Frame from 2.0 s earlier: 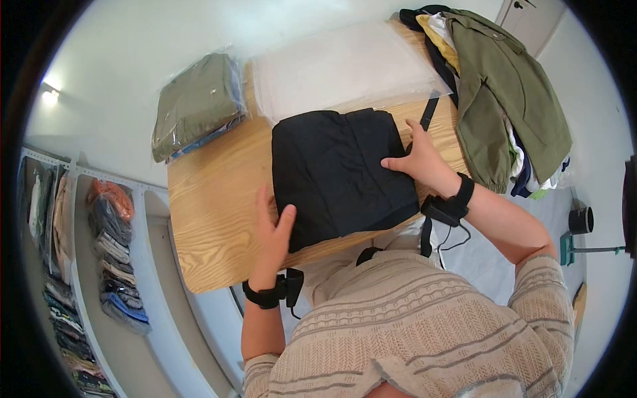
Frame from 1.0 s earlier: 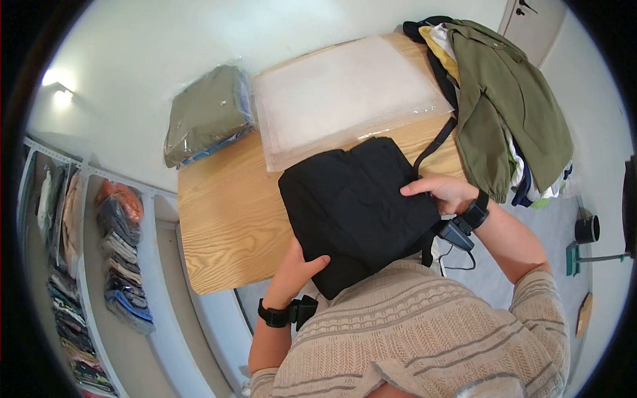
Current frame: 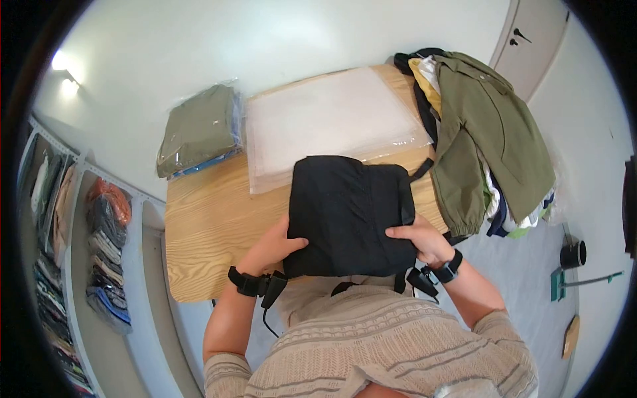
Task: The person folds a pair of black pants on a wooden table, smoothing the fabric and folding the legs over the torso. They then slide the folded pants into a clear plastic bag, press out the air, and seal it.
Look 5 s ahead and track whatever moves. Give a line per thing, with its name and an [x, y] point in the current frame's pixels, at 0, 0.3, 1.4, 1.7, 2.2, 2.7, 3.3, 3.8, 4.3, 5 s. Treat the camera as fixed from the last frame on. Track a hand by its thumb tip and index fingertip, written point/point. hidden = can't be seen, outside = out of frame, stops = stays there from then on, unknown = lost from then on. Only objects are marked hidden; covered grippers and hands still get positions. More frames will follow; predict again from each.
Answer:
folded black pants: [350, 217] [402, 207] [458, 190] [461, 194] [479, 192] [476, 198] [447, 208] [388, 228] [387, 220] [389, 202]
clear plastic bag: [330, 121] [330, 121] [335, 102] [337, 103] [343, 121] [349, 148] [343, 152] [342, 151] [341, 148] [335, 149]
left hand: [306, 240]/[305, 210] [294, 204]/[291, 180] [284, 158]/[285, 159] [292, 153]/[290, 156] [329, 180]/[329, 165] [322, 223]/[312, 198] [335, 227]/[330, 200] [317, 219]/[322, 193] [314, 220]/[324, 191] [314, 223]/[316, 202]
right hand: [388, 233]/[381, 209] [438, 236]/[438, 201] [492, 221]/[494, 195] [494, 226]/[494, 200] [511, 230]/[512, 207] [509, 232]/[508, 209] [484, 241]/[482, 208] [429, 247]/[424, 230] [426, 234]/[420, 218] [429, 218]/[424, 205]

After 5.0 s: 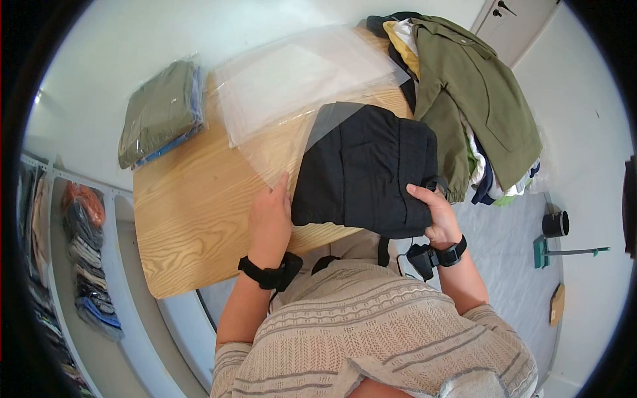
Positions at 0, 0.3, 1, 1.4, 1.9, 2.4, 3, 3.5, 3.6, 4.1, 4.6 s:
folded black pants: [365, 169] [366, 159] [363, 157] [340, 151] [316, 139] [319, 157] [309, 140] [304, 153] [304, 153] [293, 150] [284, 146]
clear plastic bag: [302, 113] [300, 113] [295, 109] [291, 107] [270, 100] [280, 119] [279, 112] [272, 121] [272, 121] [272, 121] [259, 115]
left hand: [284, 198]/[285, 174] [283, 198]/[283, 171] [286, 196]/[279, 162] [293, 197]/[293, 162] [296, 205]/[292, 168] [338, 193]/[333, 155] [345, 182]/[325, 141] [269, 234]/[264, 227] [275, 237]/[270, 229] [337, 249]/[344, 229] [340, 211]/[330, 186]
right hand: [411, 185]/[404, 171] [402, 183]/[401, 166] [395, 180]/[392, 165] [373, 184]/[368, 166] [339, 176]/[331, 166] [337, 198]/[339, 201] [322, 194]/[320, 194] [400, 189]/[387, 178] [398, 160]/[394, 154] [338, 143]/[347, 131] [319, 142]/[311, 137]

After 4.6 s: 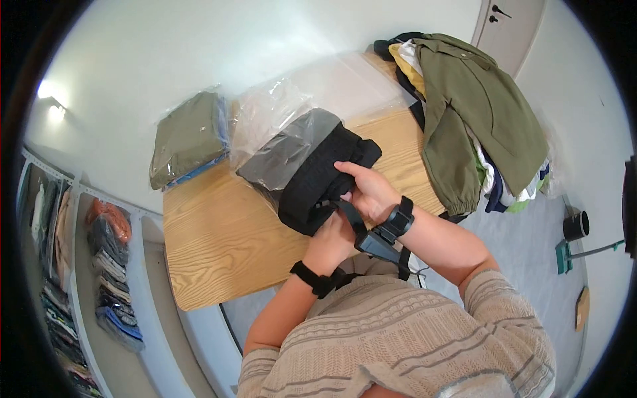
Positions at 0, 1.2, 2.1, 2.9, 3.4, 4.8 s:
folded black pants: [307, 169] [305, 187] [313, 152] [302, 129] [301, 132] [297, 126]
clear plastic bag: [284, 142] [286, 162] [307, 157] [308, 149] stops
left hand: [360, 227]/[350, 204] [364, 242]/[358, 236] [363, 247]/[356, 228] stops
right hand: [337, 164]/[330, 160] [348, 190]/[339, 189] [348, 163]/[346, 167] [335, 157]/[327, 165] [346, 164]/[342, 154] [280, 183]/[270, 171]

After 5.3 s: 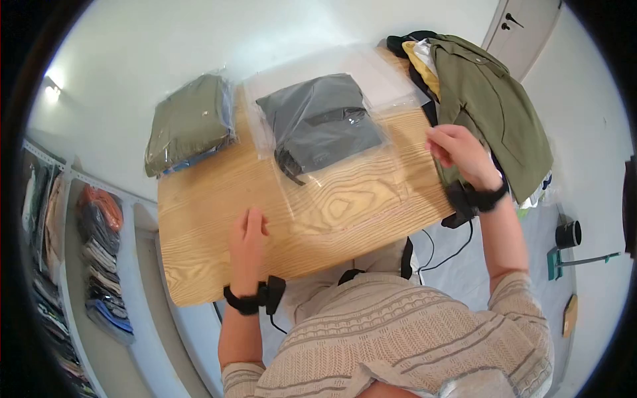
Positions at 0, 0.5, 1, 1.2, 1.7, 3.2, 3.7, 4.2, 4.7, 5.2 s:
folded black pants: [320, 123] [323, 117] [321, 122] [321, 121] [328, 146] [330, 156] [327, 156] [325, 156] stops
clear plastic bag: [330, 147] [331, 144] [326, 149] [327, 150] [334, 177] [333, 157] [329, 157] stops
left hand: [259, 215]/[265, 227] [285, 180]/[284, 198] [270, 193]/[268, 207] [271, 194]/[269, 208] [262, 227]/[263, 235] [264, 204]/[272, 217] [259, 203]/[264, 209] [320, 180]/[318, 148] unknown
right hand: [425, 134]/[425, 152] [384, 132]/[398, 150] [396, 136]/[407, 152] [382, 139]/[395, 152] [413, 177]/[416, 185] [426, 165]/[421, 170] [329, 203]/[313, 179] [348, 185]/[334, 160] [346, 185]/[334, 163] [346, 169]/[331, 151]

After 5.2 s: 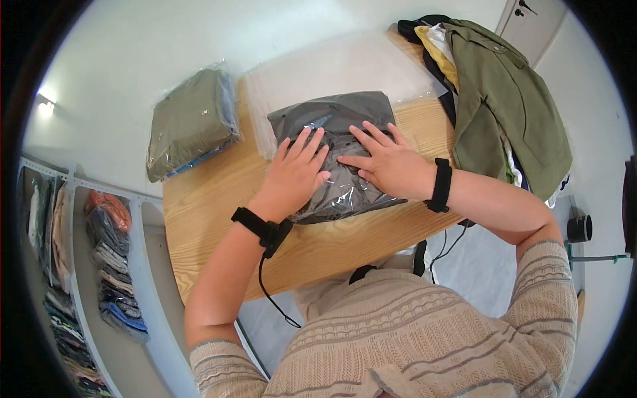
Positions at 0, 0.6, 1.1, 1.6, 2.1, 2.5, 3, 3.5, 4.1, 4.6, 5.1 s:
folded black pants: [338, 156] [336, 153] [340, 153] [338, 152] [340, 152] [340, 153] [337, 155] [339, 147] [330, 130] [354, 143] [338, 208]
clear plastic bag: [339, 156] [337, 153] [341, 153] [339, 152] [341, 152] [341, 153] [338, 155] [339, 147] [331, 130] [354, 140] [338, 207]
right hand: [360, 175]/[342, 155] [361, 171]/[348, 149] [360, 169]/[348, 147] [362, 160]/[348, 130] [362, 159]/[346, 133] [394, 175]/[370, 138] [394, 213]/[373, 181] [402, 216]/[381, 170] [394, 124]/[382, 112] [390, 26]/[388, 39] [374, 147]/[374, 136]

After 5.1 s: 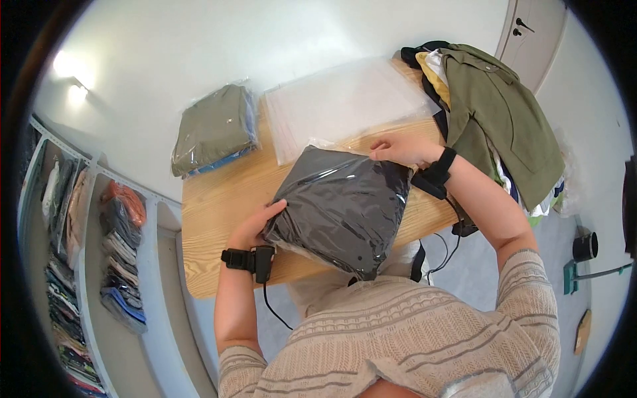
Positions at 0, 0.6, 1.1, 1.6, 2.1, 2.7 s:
folded black pants: [338, 207] [333, 213] [317, 219] [320, 219] [320, 218] [262, 201]
clear plastic bag: [338, 206] [333, 213] [317, 218] [319, 218] [319, 217] [261, 200]
left hand: [281, 199]/[288, 203] [281, 240]/[268, 228] [273, 234]/[253, 219] [275, 238]/[253, 228] [274, 238]/[253, 229] [215, 238]/[198, 224]
right hand: [370, 155]/[372, 148] [349, 169]/[353, 165] [355, 177]/[351, 185] [365, 164]/[366, 161] [340, 166]/[349, 169] [295, 162]/[282, 145]

